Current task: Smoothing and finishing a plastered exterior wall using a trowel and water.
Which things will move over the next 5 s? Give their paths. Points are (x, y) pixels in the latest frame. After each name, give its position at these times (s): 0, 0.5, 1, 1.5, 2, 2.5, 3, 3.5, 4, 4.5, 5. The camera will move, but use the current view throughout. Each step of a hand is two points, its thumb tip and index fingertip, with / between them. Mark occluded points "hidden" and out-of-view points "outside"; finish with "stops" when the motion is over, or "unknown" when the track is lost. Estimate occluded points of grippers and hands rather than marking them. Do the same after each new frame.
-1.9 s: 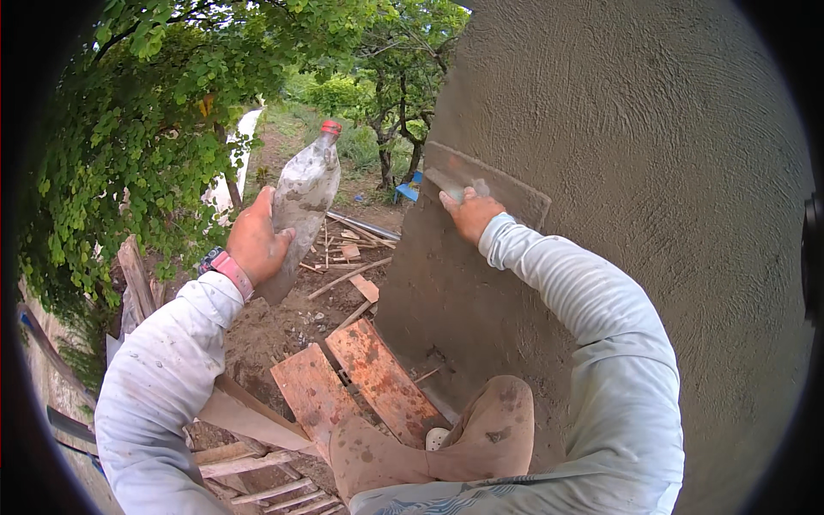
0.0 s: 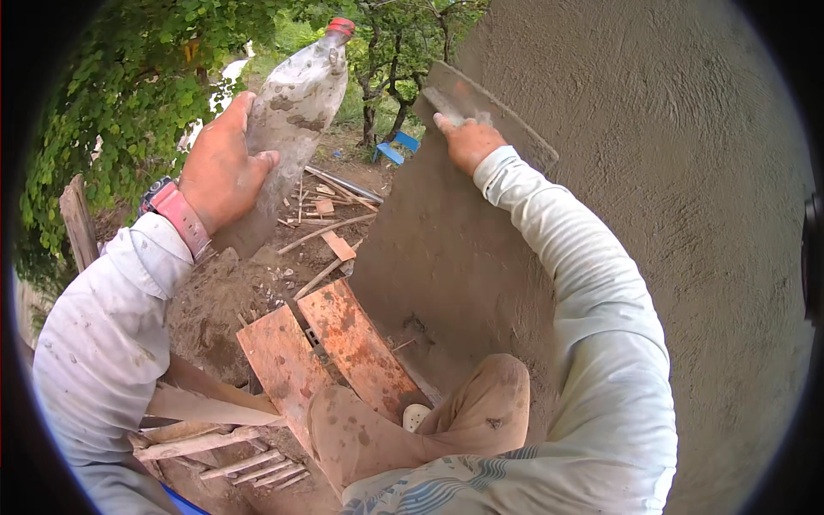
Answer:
clear plastic bottle with red cap: (288, 129) (306, 154) (298, 152) (289, 145) (298, 153) (309, 152) (299, 160) (325, 141) (302, 150) (304, 145) (309, 136)
rectangular plastering trowel: (487, 118) (532, 103) (575, 124) (504, 253) (521, 205) (521, 194) (559, 68) (515, 170) (459, 120) outside (454, 142)
left hand: (264, 152)/(252, 94) (277, 176)/(277, 120) (269, 176)/(269, 114) (264, 161)/(266, 104) (274, 168)/(277, 118) (288, 157)/(291, 109) (274, 180)/(277, 133) (291, 168)/(280, 116) (280, 176)/(272, 135) (278, 179)/(269, 125) (285, 165)/(283, 111)
right hand: (456, 131)/(442, 117) (516, 124)/(489, 95) (570, 149)/(533, 116) (474, 271)/(471, 264) (498, 223)/(487, 209) (495, 211)/(489, 200) (548, 76)/(517, 48) (486, 178)/(472, 169) (421, 126)/(427, 125) (547, 11)/outside (419, 145)/(423, 143)

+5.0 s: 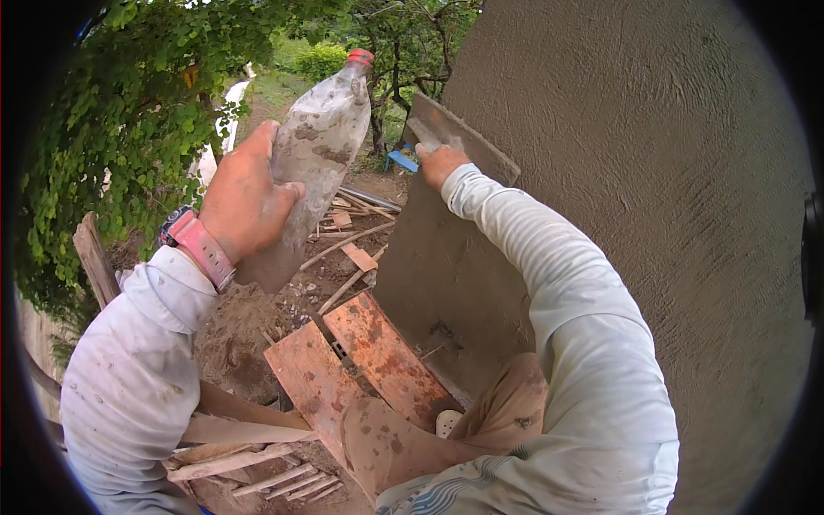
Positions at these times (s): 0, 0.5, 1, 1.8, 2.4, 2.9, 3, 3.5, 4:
clear plastic bottle with red cap: (313, 154) (313, 168) (302, 174) (276, 178) (266, 168) (268, 168) (265, 166) (266, 168) (279, 163)
rectangular plastering trowel: (460, 144) (486, 177) (482, 247) (581, 306) (794, 264) (634, 288) (622, 323) (623, 264) (646, 383)
left hand: (292, 187)/(283, 133) (290, 184)/(284, 134) (283, 191)/(284, 135) (260, 190)/(264, 138) (246, 180)/(254, 138) (251, 178)/(260, 136) (247, 178)/(253, 136) (245, 180)/(251, 140) (263, 179)/(262, 129)
right hand: (425, 152)/(429, 149) (469, 200)/(448, 183) (463, 268)/(451, 263) (571, 337)/(548, 314) unknown

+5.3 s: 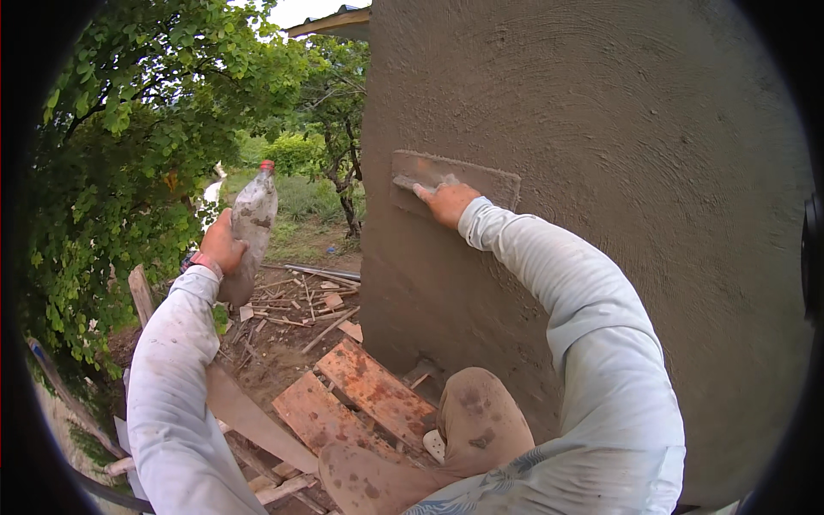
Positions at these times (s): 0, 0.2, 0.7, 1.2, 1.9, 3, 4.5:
clear plastic bottle with red cap: (251, 229) (254, 220) (256, 226) (250, 224) (186, 252) (238, 217) (363, 256)
rectangular plastering trowel: (455, 188) (502, 173) (485, 110) (436, 178) (330, 327) (492, 123) (474, 367)
left hand: (245, 244)/(233, 215) (244, 235)/(232, 207) (244, 239)/(234, 215) (240, 235)/(231, 205) (180, 264)/(171, 238) (231, 232)/(216, 203) (367, 281)/(362, 271)
right hand: (433, 198)/(422, 186) (505, 197)/(476, 167) (480, 122)/(463, 88) (415, 197)/(397, 181) (323, 319)/(315, 305) (476, 139)/(462, 110) (470, 383)/(461, 367)

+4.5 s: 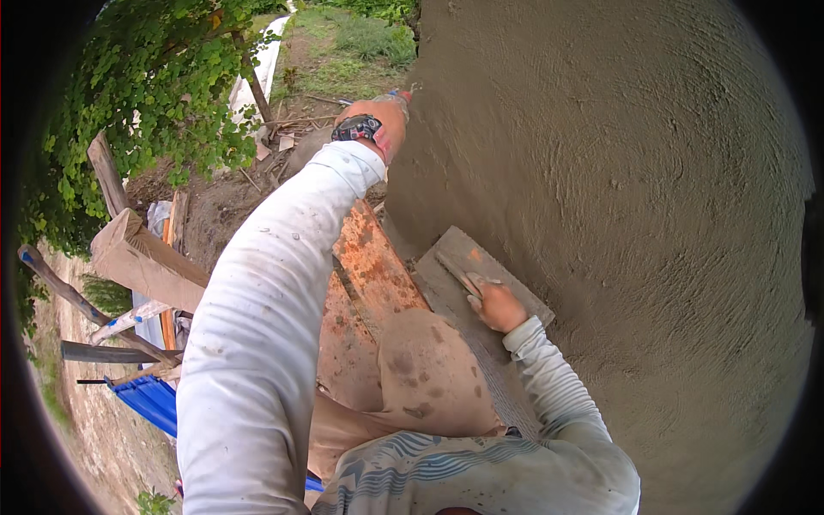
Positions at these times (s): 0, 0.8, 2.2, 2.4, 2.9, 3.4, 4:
clear plastic bottle with red cap: (389, 106) (322, 272) (315, 263) (308, 262) (308, 263) (306, 274) (303, 279)
rectangular plastering trowel: (487, 283) (488, 221) (536, 206) (584, 250) (548, 214) (602, 256) (597, 326)
left hand: (386, 137)/(385, 123) (326, 292)/(304, 279) (318, 281)/(296, 267) (311, 282)/(289, 268) (311, 281)/(288, 267) (305, 291)/(289, 272) (302, 294)/(286, 277)
right hand: (472, 301)/(472, 277) (471, 243)/(462, 230) (529, 235)/(500, 206) (583, 284)/(553, 254) (538, 238)/(510, 218) (596, 297)/(568, 260) (588, 357)/(565, 331)

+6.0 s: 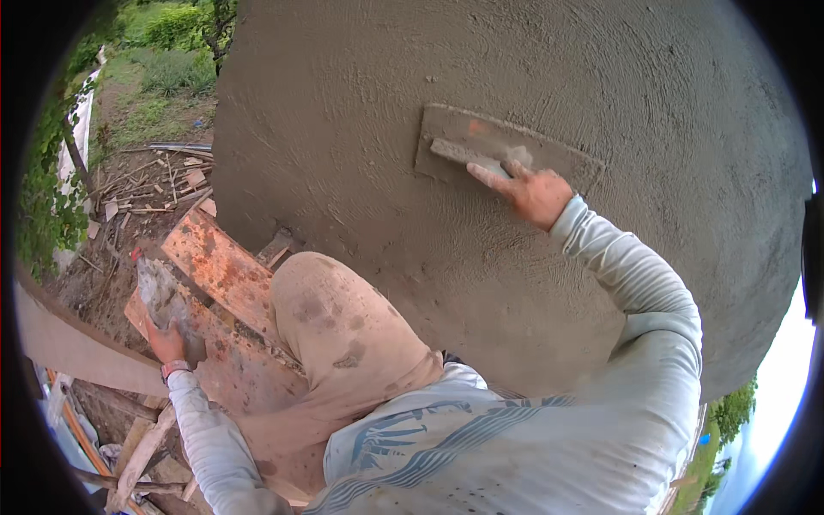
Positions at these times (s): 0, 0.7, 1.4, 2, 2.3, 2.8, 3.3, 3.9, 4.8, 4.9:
clear plastic bottle with red cap: (165, 303) (160, 323) (168, 311) (163, 315) (166, 321) (167, 324) (163, 338) (168, 316) (162, 318) (167, 313)
rectangular plastering trowel: (507, 154) (371, 227) (407, 229) (447, 259) (347, 203) (331, 199) (451, 271) (464, 273) (432, 67) (426, 191)
left hand: (172, 317)/(151, 304) (172, 341)/(154, 333) (175, 329)/(152, 316) (167, 331)/(145, 318) (176, 341)/(154, 330) (180, 348)/(159, 339) (171, 355)/(149, 346) (175, 336)/(155, 323) (167, 331)/(142, 320) (170, 326)/(145, 317)
right hand: (520, 192)/(475, 167) (359, 251)/(342, 243) (404, 257)/(376, 245) (448, 287)/(422, 279) (331, 230)/(328, 223) (317, 226)/(314, 222) (452, 302)/(436, 299) (461, 297)/(442, 293) (445, 120)/(396, 61) (444, 234)/(426, 186)

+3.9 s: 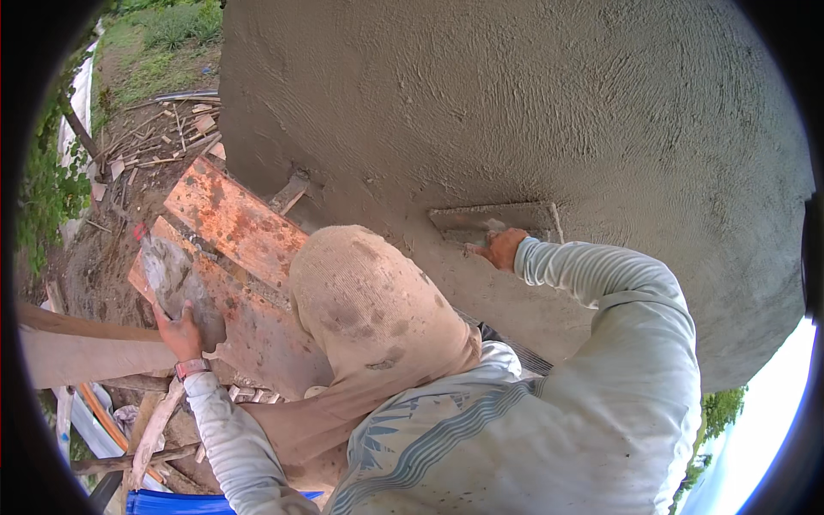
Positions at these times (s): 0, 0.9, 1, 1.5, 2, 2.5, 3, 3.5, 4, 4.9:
clear plastic bottle with red cap: (174, 281) (168, 282) (172, 275) (164, 273) (172, 278) (188, 293) (195, 298) (203, 289) (203, 297) (232, 303)
rectangular plastering trowel: (494, 227) outside (483, 144) (521, 352) (494, 333) (455, 325) (448, 318) (441, 294) (401, 222) (260, 150)
left hand: (182, 302)/(160, 290) (173, 295)/(147, 288) (177, 290)/(149, 284) (176, 291)/(156, 282) (187, 293)/(171, 282) (195, 310)/(178, 298) (204, 314)/(185, 302) (213, 308)/(195, 293) (212, 324)/(194, 311) (223, 298)/(215, 295)
right hand: (490, 252)/(469, 247) (513, 63)/outside (498, 195)/(485, 139) (506, 351)/(509, 340) (488, 332)/(494, 332) (454, 342)/(461, 336) (451, 343)/(456, 335) (436, 317)/(437, 299) (398, 248)/(403, 233) (246, 172)/(258, 166)

